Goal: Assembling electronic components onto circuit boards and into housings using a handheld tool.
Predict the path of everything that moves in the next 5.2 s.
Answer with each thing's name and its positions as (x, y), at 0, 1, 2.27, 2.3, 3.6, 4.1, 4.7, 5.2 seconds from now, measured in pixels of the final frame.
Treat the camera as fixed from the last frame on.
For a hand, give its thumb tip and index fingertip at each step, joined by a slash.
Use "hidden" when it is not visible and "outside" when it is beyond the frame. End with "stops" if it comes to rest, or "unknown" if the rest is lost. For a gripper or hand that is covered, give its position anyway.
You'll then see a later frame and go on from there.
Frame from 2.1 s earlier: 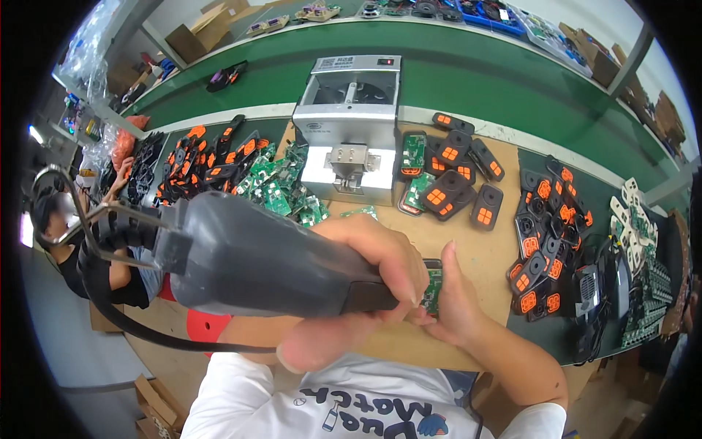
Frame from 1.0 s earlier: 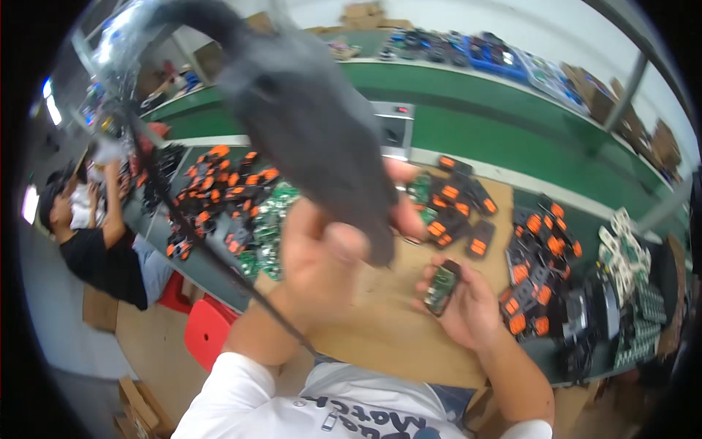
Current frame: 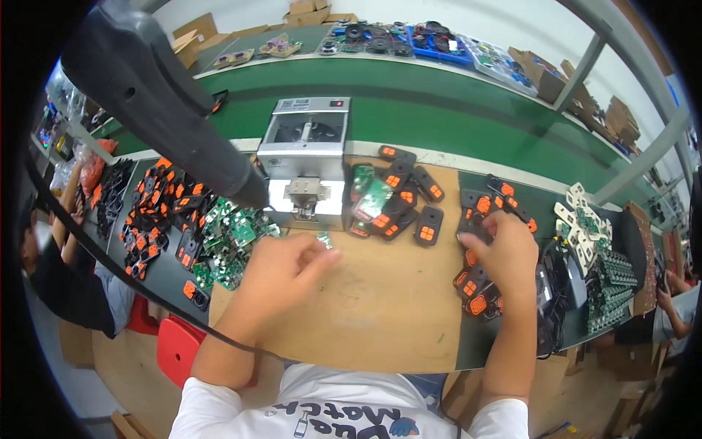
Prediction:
gray electric screwdriver: (159, 104) (159, 104) (159, 104) (159, 104) (268, 114) (256, 277) (283, 313) (270, 302)
black housing with orange buttons: (478, 232) (393, 276) (382, 279) (381, 281) (397, 289) (389, 292) stops
green circuit board: (324, 240) (391, 295) (378, 286) (377, 286) (394, 292) stops
left hand: (330, 256)/(321, 254) (389, 304)/(382, 271) (375, 297)/(365, 267) (380, 302)/(373, 269) (267, 97)/(298, 125) (220, 351)/(349, 288) (294, 370)/(371, 288) (250, 354)/(356, 283)
right hand: (477, 235)/(495, 229) (396, 274)/(379, 267) (392, 296)/(388, 274) (393, 298)/(391, 275) (411, 250)/(379, 268) (407, 253)/(370, 279) stops

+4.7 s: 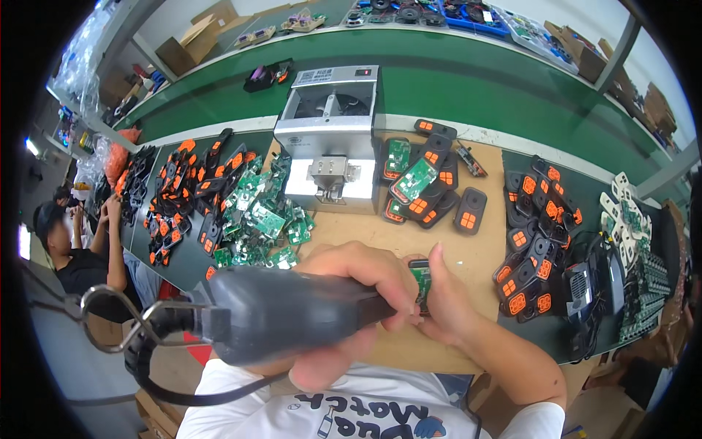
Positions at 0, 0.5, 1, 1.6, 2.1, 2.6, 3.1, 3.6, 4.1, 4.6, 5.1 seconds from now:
gray electric screwdriver: (296, 313) (285, 297) (244, 189) (135, 90) stops
black housing with orange buttons: (420, 285) (420, 285) (419, 277) (452, 215) (476, 180) stops
black housing with orange buttons: hidden hidden hidden hidden (527, 182) (464, 234) (420, 248) (401, 270) (415, 291) (406, 248) (413, 261)
green circuit board: hidden hidden hidden hidden hidden (300, 234) (413, 275) (392, 297) (413, 303) (404, 260) (410, 274)
left hand: (293, 398)/(395, 298) (251, 367)/(378, 289) (188, 312)/(381, 216) (329, 290)/(321, 278) (287, 229)/(282, 208) (298, 251)/(290, 227) (428, 263)/(397, 259) (418, 284)/(377, 264) (410, 314)/(400, 280) (398, 252)/(398, 230) (409, 272)/(403, 248)
right hand: (440, 242)/(403, 271) (439, 244)/(404, 270) (444, 238)/(409, 249) (455, 196)/(458, 207) (526, 196)/(528, 170) (474, 228)/(475, 218) (423, 259)/(420, 245) (400, 302)/(404, 272) (413, 314)/(426, 283) (413, 248)/(415, 236) (421, 264)/(421, 249)

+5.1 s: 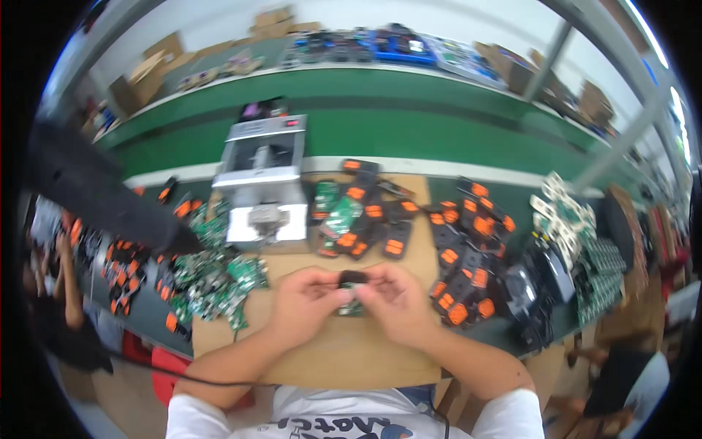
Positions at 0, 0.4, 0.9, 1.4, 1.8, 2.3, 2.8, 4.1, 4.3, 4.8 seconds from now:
gray electric screwdriver: (99, 192) (224, 85) (229, 147) (225, 300) (247, 327) (232, 248) (95, 178) stops
black housing with orange buttons: (352, 289) (388, 285) (376, 301) (362, 308) (362, 308) (361, 299) (381, 232) (394, 235) stops
green circuit board: (351, 301) (387, 286) (373, 305) (360, 310) (361, 310) (356, 300) hidden hidden hidden hidden
black housing with orange buttons: hidden hidden hidden hidden hidden hidden hidden (379, 266) (370, 261) (363, 270)
green circuit board: hidden hidden hidden hidden hidden hidden (250, 276) (359, 266) (340, 266) (353, 281)
left hand: (350, 299)/(343, 279) (84, 179)/(171, 54) (212, 143)/(242, 133) (203, 379)/(278, 274) (262, 403)/(302, 289) (192, 311)/(286, 242) (254, 287)/(243, 261) (342, 287)/(342, 273) (343, 275)/(332, 265) (357, 288)/(339, 279)
right hand: (360, 290)/(359, 277) (399, 254)/(375, 265) (391, 263)/(355, 284) (374, 270)/(341, 301) (373, 270)/(345, 299) (372, 266)/(345, 280) (399, 220)/(408, 214) (384, 258)/(379, 253) (371, 272)/(375, 261) (362, 284)/(366, 274)

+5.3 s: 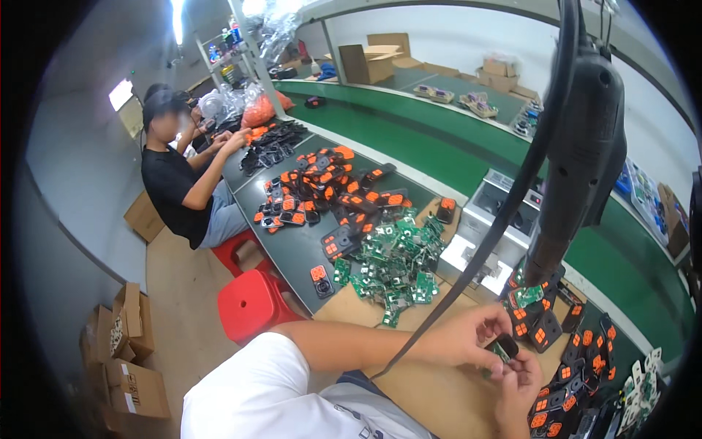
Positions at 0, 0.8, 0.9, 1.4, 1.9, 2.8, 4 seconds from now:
gray electric screwdriver: (576, 165) (576, 165) (576, 165) (576, 165) (550, 171) (494, 184) (493, 314)
black housing with orange buttons: (505, 348) (498, 355) (500, 355) (494, 372) (486, 343) (490, 374) (490, 377)
green circuit board: (499, 353) (496, 366) (500, 364) (493, 376) (481, 349) (490, 376) (490, 377)
left hand: (500, 369)/(507, 335) (495, 373)/(505, 355) (493, 374)/(505, 353) (481, 380)/(500, 356) (477, 329)/(474, 314) (512, 180)/(520, 215) (472, 352)/(514, 343)
right hand: (507, 364)/(510, 354) (517, 366)/(517, 346) (514, 369)/(517, 349) (485, 386)/(507, 365) (507, 351)/(510, 343) (525, 349)/(483, 358) (514, 343)/(487, 357)

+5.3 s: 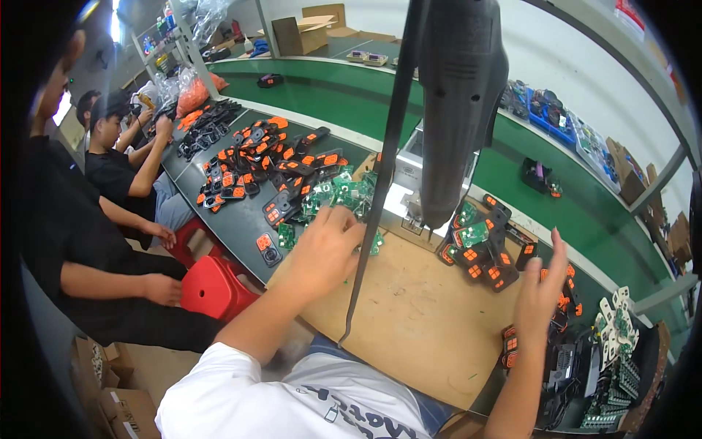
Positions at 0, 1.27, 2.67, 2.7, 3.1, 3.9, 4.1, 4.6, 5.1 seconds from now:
gray electric screwdriver: (458, 110) (458, 110) (458, 110) (458, 110) (458, 110) (388, 76) (444, 101) (399, 150) (412, 125)
black housing with orange buttons: hidden (504, 280) (453, 292) (453, 292) (459, 305) (469, 304) (465, 313) (442, 316) (449, 318)
green circuit board: hidden (428, 301) (459, 303) (460, 302) (463, 309) (472, 305) (466, 315) (444, 316) (449, 318)
left hand: (366, 257)/(364, 232) (411, 319)/(431, 292) (453, 290)/(436, 274) (454, 292)/(439, 275) (452, 309)/(462, 287) (413, 133)/(365, 45) (487, 116)/(478, 129) (370, 170)/(435, 179) (431, 120)/(438, 142)
right hand: (535, 257)/(556, 233) (511, 282)/(515, 271) (458, 311)/(471, 284) (457, 311)/(472, 285) (451, 320)/(475, 301) (491, 288)/(483, 288) (486, 290)/(463, 294) (464, 289)/(433, 299) (472, 291)/(432, 295)

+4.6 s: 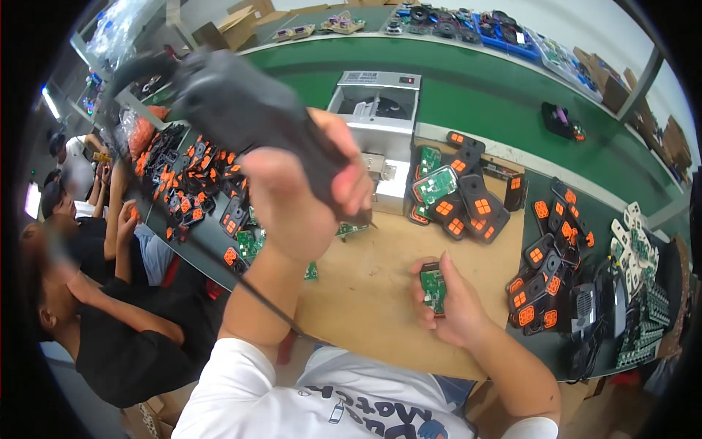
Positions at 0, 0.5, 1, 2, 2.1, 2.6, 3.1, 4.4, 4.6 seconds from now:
gray electric screwdriver: (269, 130) (308, 88) (309, 89) (334, 274) (355, 264) (363, 47) stops
black housing with orange buttons: (433, 288) (439, 289) (451, 284) (433, 293) (434, 292) (467, 259) (453, 193) stops
green circuit board: (433, 290) (437, 292) (450, 286) (434, 292) (435, 293) (463, 257) hidden hidden hidden
green circuit board: (350, 228) (350, 228) (350, 228) (350, 228) (350, 228) (350, 228) (361, 229) (436, 241) (441, 245)
left hand: (214, 180)/(344, 144) (304, 73)/(351, 96) (310, 75)/(357, 107) (307, 373)/(419, 282) (345, 357)/(424, 287) (337, 157)/(379, 135) (352, 236)/(359, 219) (415, 251)/(428, 238) (415, 260)/(431, 247)
right hand: (449, 254)/(416, 273) (456, 257)/(412, 270) (478, 248)/(430, 254) (454, 256)/(414, 273) (455, 256)/(414, 274) (483, 245)/(474, 230) (534, 136)/(533, 155) (452, 252)/(443, 253) (450, 254)/(442, 259)

